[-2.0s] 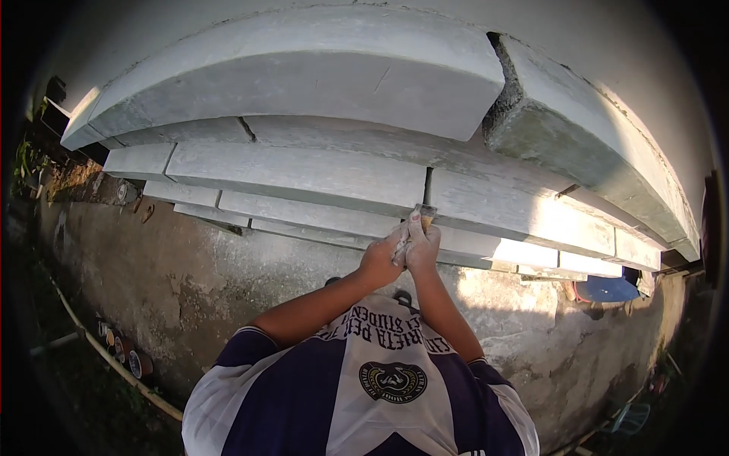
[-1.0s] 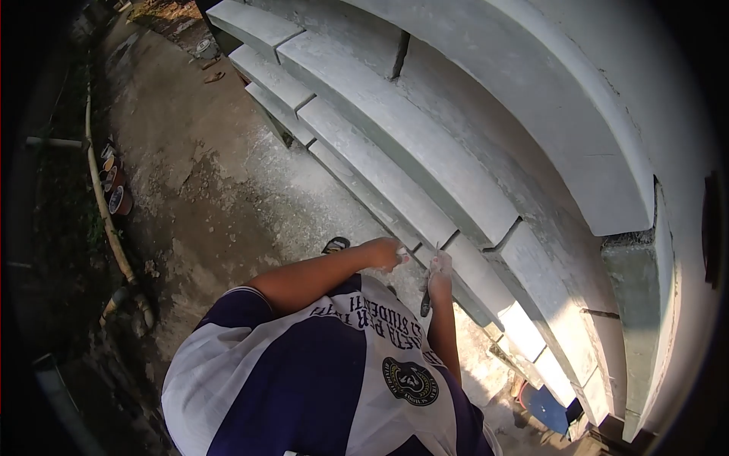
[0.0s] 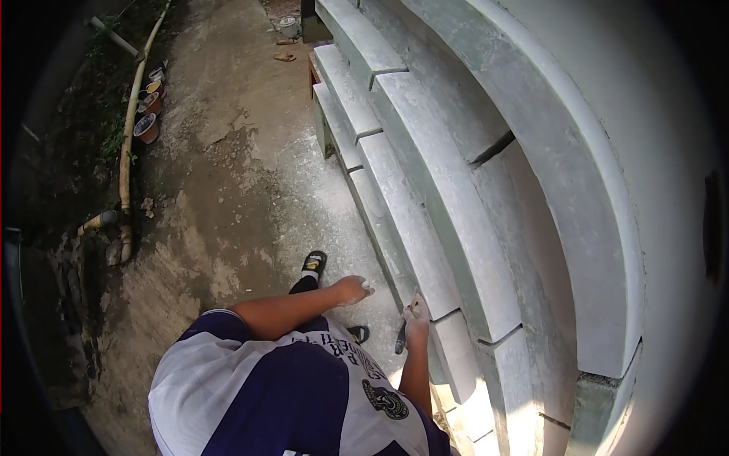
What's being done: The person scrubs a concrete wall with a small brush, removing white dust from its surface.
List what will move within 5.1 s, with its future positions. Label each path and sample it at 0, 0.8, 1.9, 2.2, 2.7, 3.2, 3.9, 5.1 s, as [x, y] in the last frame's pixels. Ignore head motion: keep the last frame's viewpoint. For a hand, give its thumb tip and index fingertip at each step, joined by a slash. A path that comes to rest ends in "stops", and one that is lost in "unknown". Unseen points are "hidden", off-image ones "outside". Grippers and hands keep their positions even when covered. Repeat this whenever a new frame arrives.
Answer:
small brush with yellow and black handle: [406, 327] [397, 263] [406, 204] [412, 204] [412, 206] [411, 200] [413, 205] [414, 209]
small white roll of sandpaper: [367, 286] [362, 209] [368, 173] stops
left hand: [373, 292]/[362, 287] [368, 209]/[367, 214] [384, 163]/[363, 172] stops
right hand: [405, 309]/[416, 296] [395, 254]/[397, 255] [406, 196]/[409, 194] [412, 196]/[411, 202] [412, 198]/[412, 204] [410, 193]/[411, 199] [413, 196]/[413, 203] [413, 201]/[414, 208]

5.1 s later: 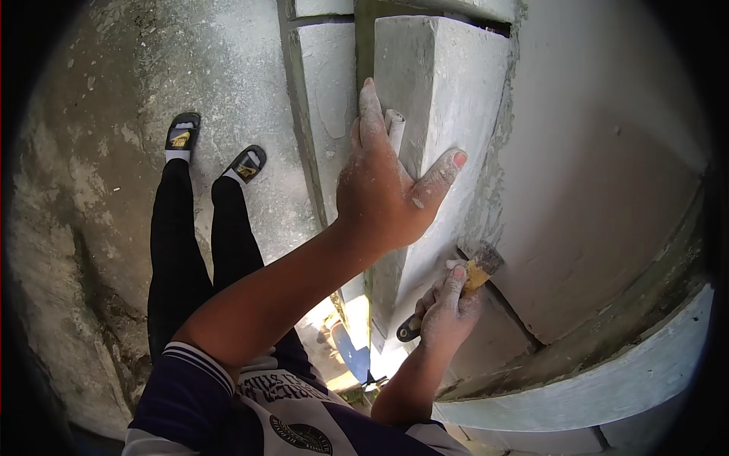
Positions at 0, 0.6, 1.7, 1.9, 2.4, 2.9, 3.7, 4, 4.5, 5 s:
small brush with yellow and black handle: [454, 291] [457, 279] [454, 285] [460, 269] [456, 284] [457, 274] [454, 279] [455, 279] [477, 238] [477, 254]
right hand: [460, 268]/[450, 267] [465, 255]/[456, 254] [460, 257]/[450, 257] [466, 243]/[453, 242] [459, 257]/[450, 258] [459, 249]/[451, 248] [457, 255]/[447, 256] [460, 249]/[449, 251] [481, 212]/[470, 210] [480, 227]/[471, 227]

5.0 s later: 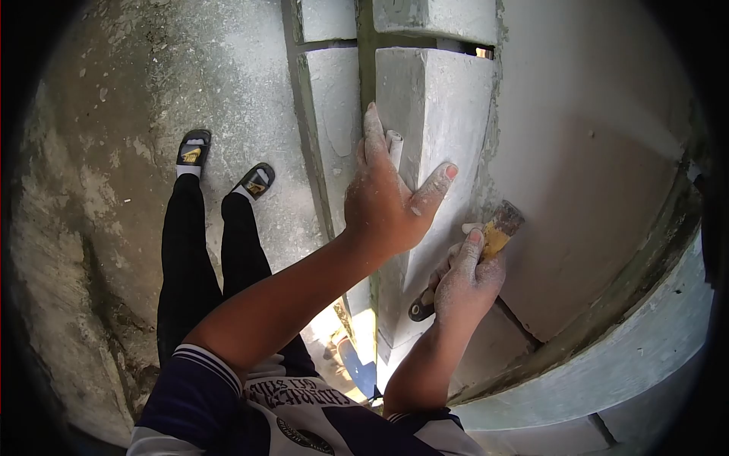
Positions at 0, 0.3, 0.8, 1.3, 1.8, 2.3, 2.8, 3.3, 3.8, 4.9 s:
small brush with yellow and black handle: [473, 258] [467, 260] [472, 252] [471, 252] [468, 255] [475, 242] [468, 257] [474, 239] [465, 254] [475, 237]
right hand: [475, 233]/[466, 233] [475, 228]/[463, 228] [474, 227]/[464, 227] [475, 228]/[467, 225] [473, 229]/[464, 227] [481, 216]/[471, 215] [475, 225]/[465, 223] [481, 209]/[469, 207] [469, 224]/[460, 222] [476, 204]/[465, 203]

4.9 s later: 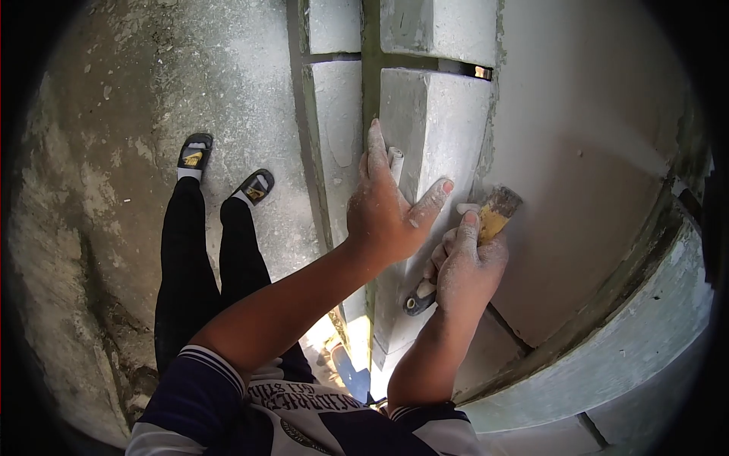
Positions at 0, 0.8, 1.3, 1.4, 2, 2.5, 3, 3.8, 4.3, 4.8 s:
small brush with yellow and black handle: [468, 247] [462, 246] [463, 242] [463, 233] [469, 245] [463, 264] [468, 234] [463, 262] [469, 237] [463, 261]
right hand: [470, 217]/[460, 216] [465, 215]/[456, 217] [464, 213]/[455, 212] [466, 208]/[457, 206] [472, 211]/[460, 214] [463, 232]/[452, 234] [470, 208]/[459, 212] [463, 234]/[453, 237] [465, 212]/[453, 217] [463, 229]/[451, 235]

